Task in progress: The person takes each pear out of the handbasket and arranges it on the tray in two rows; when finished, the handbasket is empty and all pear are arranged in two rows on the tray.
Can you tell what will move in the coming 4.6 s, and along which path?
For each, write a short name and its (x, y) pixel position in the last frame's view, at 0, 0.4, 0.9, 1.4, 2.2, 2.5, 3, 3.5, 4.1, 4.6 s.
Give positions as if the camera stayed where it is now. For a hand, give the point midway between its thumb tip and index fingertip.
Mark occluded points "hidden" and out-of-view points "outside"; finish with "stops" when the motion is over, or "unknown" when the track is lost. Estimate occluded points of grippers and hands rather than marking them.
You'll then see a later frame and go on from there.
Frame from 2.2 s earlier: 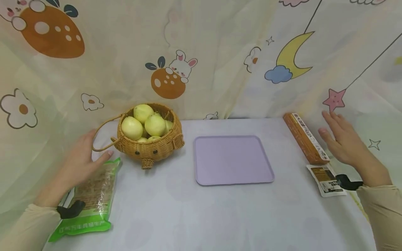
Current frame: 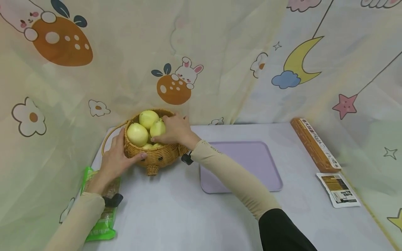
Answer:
yellow-green pear: (159, 130) (159, 131) (157, 129) (167, 119) (194, 124) (204, 128) (213, 137) (213, 142) stops
right hand: (158, 129) (158, 129) (154, 130) (161, 120) (192, 121) (203, 126) (212, 136) (213, 140) stops

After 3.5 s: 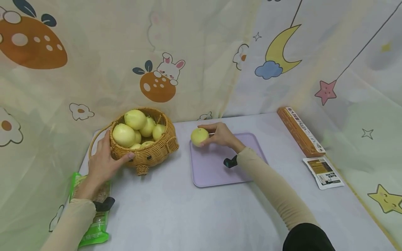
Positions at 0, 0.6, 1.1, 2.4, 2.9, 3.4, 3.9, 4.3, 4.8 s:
right hand: (201, 136) (199, 138) (199, 138) (180, 110) (155, 110) (140, 114) (135, 118) stops

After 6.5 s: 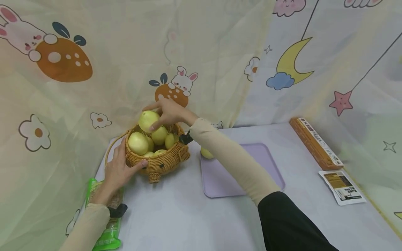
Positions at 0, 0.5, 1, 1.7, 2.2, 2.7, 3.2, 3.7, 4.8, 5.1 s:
yellow-green pear: (149, 121) (171, 119) (193, 129) (218, 138) (226, 142) (228, 147) (226, 146) stops
right hand: (146, 120) (170, 118) (192, 128) (217, 135) (228, 139) (230, 145) stops

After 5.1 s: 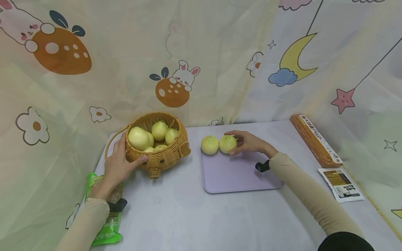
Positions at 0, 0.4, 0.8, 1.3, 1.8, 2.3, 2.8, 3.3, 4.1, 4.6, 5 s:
yellow-green pear: (138, 138) (138, 138) (138, 138) (138, 138) (138, 138) (138, 138) (138, 138) (138, 137) (138, 137) (140, 127) (155, 121)
right hand: (230, 144) (231, 141) (215, 121) (179, 114) (160, 110) (143, 120) (138, 131) (136, 134) (136, 140) (137, 127) (151, 121)

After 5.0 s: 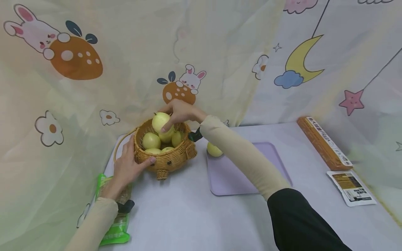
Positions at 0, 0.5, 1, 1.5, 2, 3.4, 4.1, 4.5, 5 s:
yellow-green pear: (162, 123) (179, 118) (191, 121) (201, 121) (219, 122) (253, 135) (254, 144) stops
right hand: (158, 123) (176, 117) (189, 120) (199, 121) (217, 121) (252, 135) (254, 143) stops

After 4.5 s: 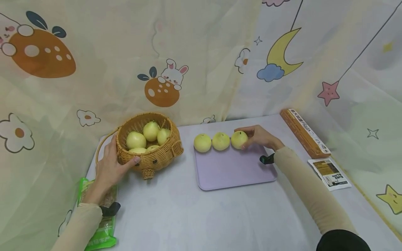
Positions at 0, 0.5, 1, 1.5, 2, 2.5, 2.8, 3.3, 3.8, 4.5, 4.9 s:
left hand: (126, 146) (125, 145) (115, 136) stops
right hand: (240, 140) (239, 140) (239, 139) (241, 134) (218, 111) (174, 109) (155, 114) (140, 122) (129, 130) (128, 136) (128, 136)

